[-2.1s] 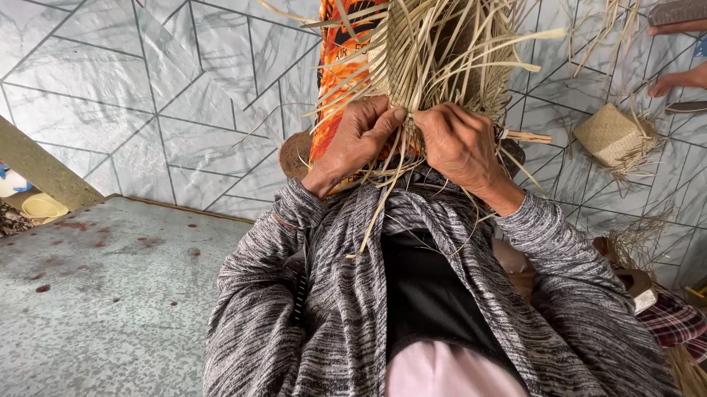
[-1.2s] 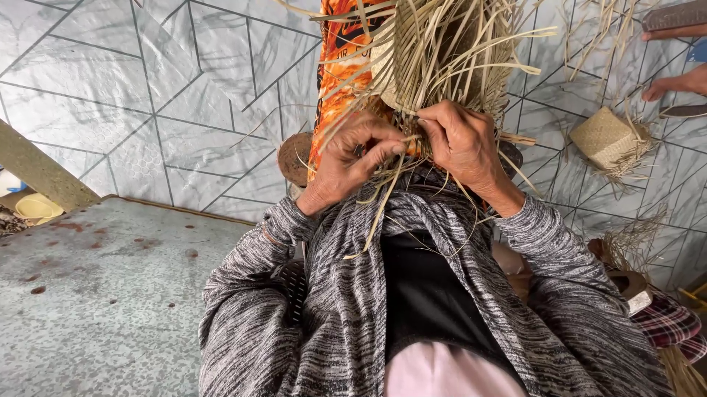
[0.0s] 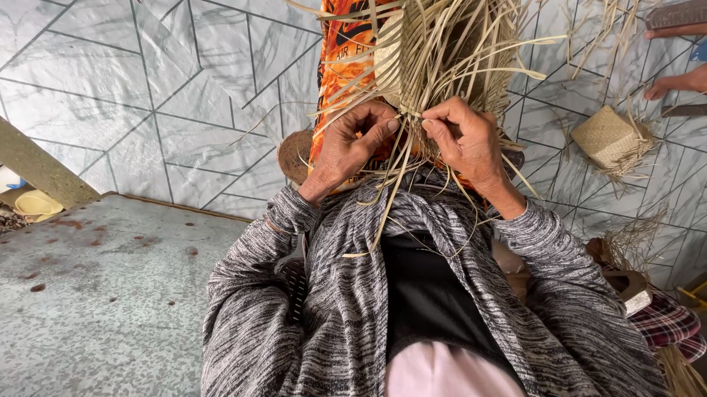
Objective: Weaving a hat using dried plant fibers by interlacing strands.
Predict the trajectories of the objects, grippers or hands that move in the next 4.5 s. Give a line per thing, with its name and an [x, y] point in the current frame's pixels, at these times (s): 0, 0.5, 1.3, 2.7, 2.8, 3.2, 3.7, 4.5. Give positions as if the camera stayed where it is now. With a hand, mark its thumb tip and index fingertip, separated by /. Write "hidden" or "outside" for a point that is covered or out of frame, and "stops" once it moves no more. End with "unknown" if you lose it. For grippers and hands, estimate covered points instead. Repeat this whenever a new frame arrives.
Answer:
partly woven straw hat with long loose strands: [447, 53] [445, 58] [445, 65] [446, 68] [445, 68] [450, 61] [445, 61] [443, 63]
small tool with wooden stick handle: [513, 144] [515, 153] [524, 158] [551, 163] [550, 162] [556, 166] [534, 148] [525, 155]
left hand: [398, 124]/[396, 124] [412, 114]/[394, 130] [413, 134]/[398, 135] [409, 120]/[396, 144] [409, 122]/[396, 143] [410, 123]/[397, 143] [408, 122]/[393, 142] [403, 124]/[396, 150]
right hand: [426, 118]/[424, 112] [423, 130]/[415, 135] [438, 137]/[417, 131] [458, 138]/[428, 126] [454, 140]/[427, 127] [448, 139]/[419, 128] [440, 136]/[413, 126] [434, 133]/[408, 125]

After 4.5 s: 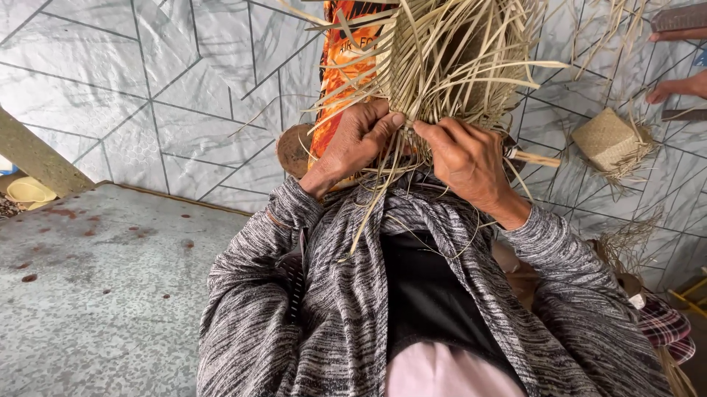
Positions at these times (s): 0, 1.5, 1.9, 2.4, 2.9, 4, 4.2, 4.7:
small tool with wooden stick handle: [532, 158] [526, 148] [519, 149] [518, 150] [525, 157] [583, 176] [608, 181] [572, 161]
left hand: [410, 122]/[402, 149] [400, 124]/[398, 134] [395, 121]/[397, 131] [414, 115]/[393, 127] [410, 132]/[398, 144] [409, 125]/[395, 140] [404, 119]/[389, 130] [414, 117]/[402, 136]
right hand: [440, 131]/[414, 123] [432, 120]/[428, 116] [437, 119]/[434, 113] [427, 125]/[423, 129] [433, 133]/[422, 131] [505, 143]/[472, 127] [552, 137]/[509, 117] [473, 133]/[444, 120]

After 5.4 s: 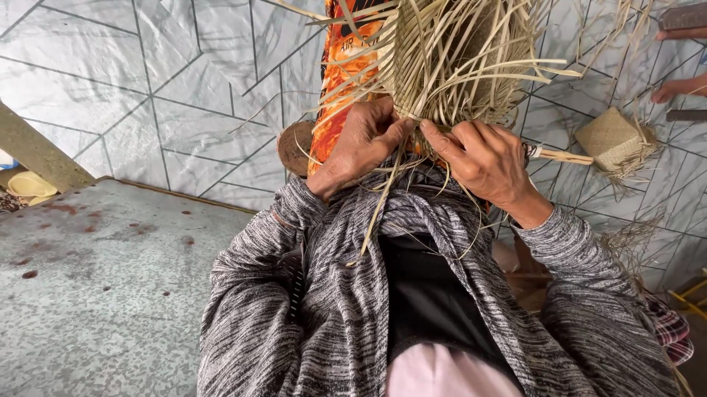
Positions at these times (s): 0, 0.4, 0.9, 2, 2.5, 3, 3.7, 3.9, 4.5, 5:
small tool with wooden stick handle: [559, 156] [537, 148] [547, 158] [524, 146] [527, 148] [525, 152] [522, 152] [525, 156] [531, 159] [564, 172]
left hand: [414, 122]/[403, 138] [411, 115]/[403, 135] [409, 111]/[399, 140] [408, 125]/[415, 127] [406, 122]/[404, 132] [400, 124]/[404, 129] [410, 123]/[407, 133] [422, 117]/[398, 131] [415, 134]/[402, 146] [404, 125]/[393, 136]
right hand: [452, 135]/[423, 121] [447, 127]/[415, 116] [443, 127]/[406, 118] [433, 119]/[432, 122] [437, 119]/[437, 115] [443, 117]/[443, 114] [438, 123]/[436, 121] [429, 128]/[429, 134] [438, 136]/[425, 131] [485, 144]/[451, 133]

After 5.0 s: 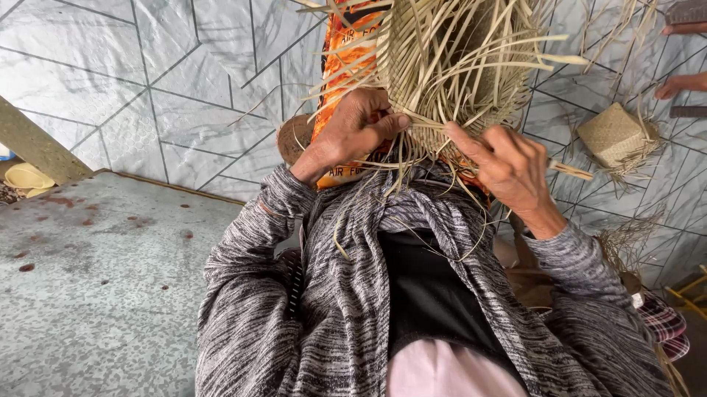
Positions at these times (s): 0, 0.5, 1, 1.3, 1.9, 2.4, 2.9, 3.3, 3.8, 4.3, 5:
small tool with wooden stick handle: [568, 169] [566, 167] [565, 164] [565, 167] [552, 162] [544, 156] [537, 151] [531, 148] [530, 151] [533, 158] [534, 135]
left hand: [405, 119]/[394, 131] [414, 113]/[387, 129] [417, 119]/[405, 137] [418, 118]/[407, 134] [419, 116]/[413, 131] [411, 118]/[417, 125] [405, 113]/[421, 109] [416, 114]/[408, 129] [408, 111]/[399, 137] [395, 100]/[388, 134] [404, 108]/[405, 138]
right hand: [487, 140]/[453, 128] [563, 132]/[569, 111] [460, 134]/[432, 121] [454, 137]/[426, 120] [444, 137]/[416, 124] [447, 131]/[414, 119] [446, 125]/[415, 115] [444, 120]/[414, 112] [438, 118]/[404, 108] [432, 117]/[401, 115] [428, 115]/[420, 121]

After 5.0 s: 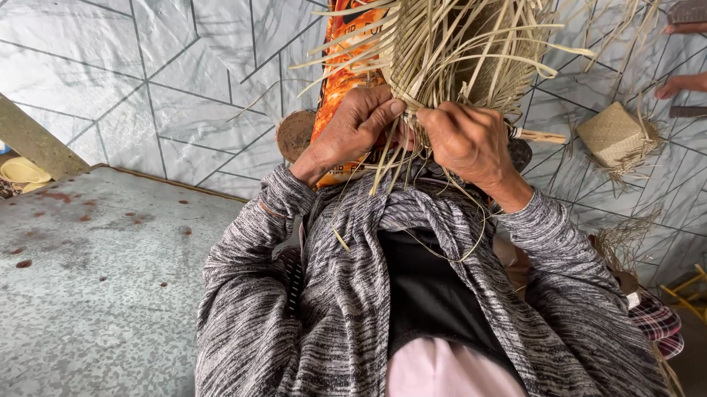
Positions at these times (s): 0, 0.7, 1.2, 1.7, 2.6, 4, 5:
small tool with wooden stick handle: [539, 136] [534, 137] [531, 138] [528, 137] [523, 137] [518, 139] [531, 148]
left hand: [409, 107]/[409, 138] [385, 97]/[394, 98] [394, 106]/[411, 100] [411, 118]/[409, 102] [396, 110]/[394, 120] [393, 114]/[392, 122] [415, 124]/[395, 136]
right hand: [431, 114]/[424, 120] [423, 107]/[435, 109] [421, 108]/[431, 111] [420, 108]/[430, 112] [429, 108]/[431, 108] [427, 107]/[431, 109] [432, 124]/[423, 121]

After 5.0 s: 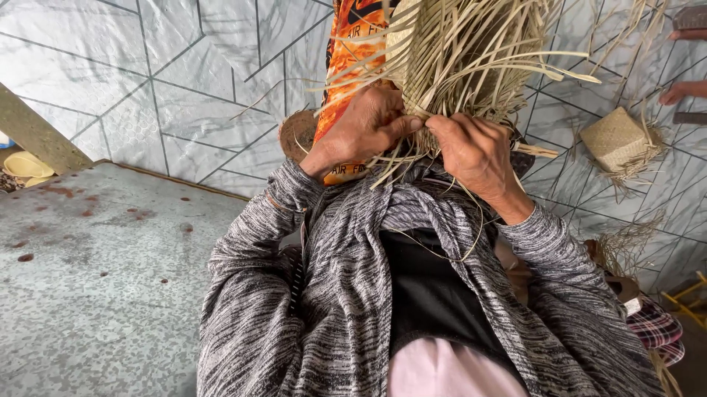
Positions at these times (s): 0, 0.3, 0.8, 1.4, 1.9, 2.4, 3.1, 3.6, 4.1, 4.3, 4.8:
small tool with wooden stick handle: [535, 150] [545, 155] [583, 183] [612, 192] [594, 175] [572, 156] [562, 148] [570, 149] [551, 132] [549, 132] [562, 144]
left hand: [419, 124]/[398, 136] [421, 125]/[405, 138] [421, 122]/[408, 139] [421, 110]/[404, 133] [420, 109]/[408, 124] [421, 110]/[413, 133] [420, 117]/[419, 132] [415, 117]/[411, 128] [414, 113]/[422, 121] [416, 115]/[420, 127] [418, 108]/[408, 134]
right hand: [435, 125]/[427, 121] [454, 130]/[433, 123] [505, 142]/[475, 124] [568, 125]/[546, 101] [582, 117]/[568, 89] [467, 125]/[445, 112] [455, 128]/[427, 117] [454, 130]/[425, 114] [454, 116]/[422, 111] [454, 115]/[422, 112] [451, 117]/[422, 117]

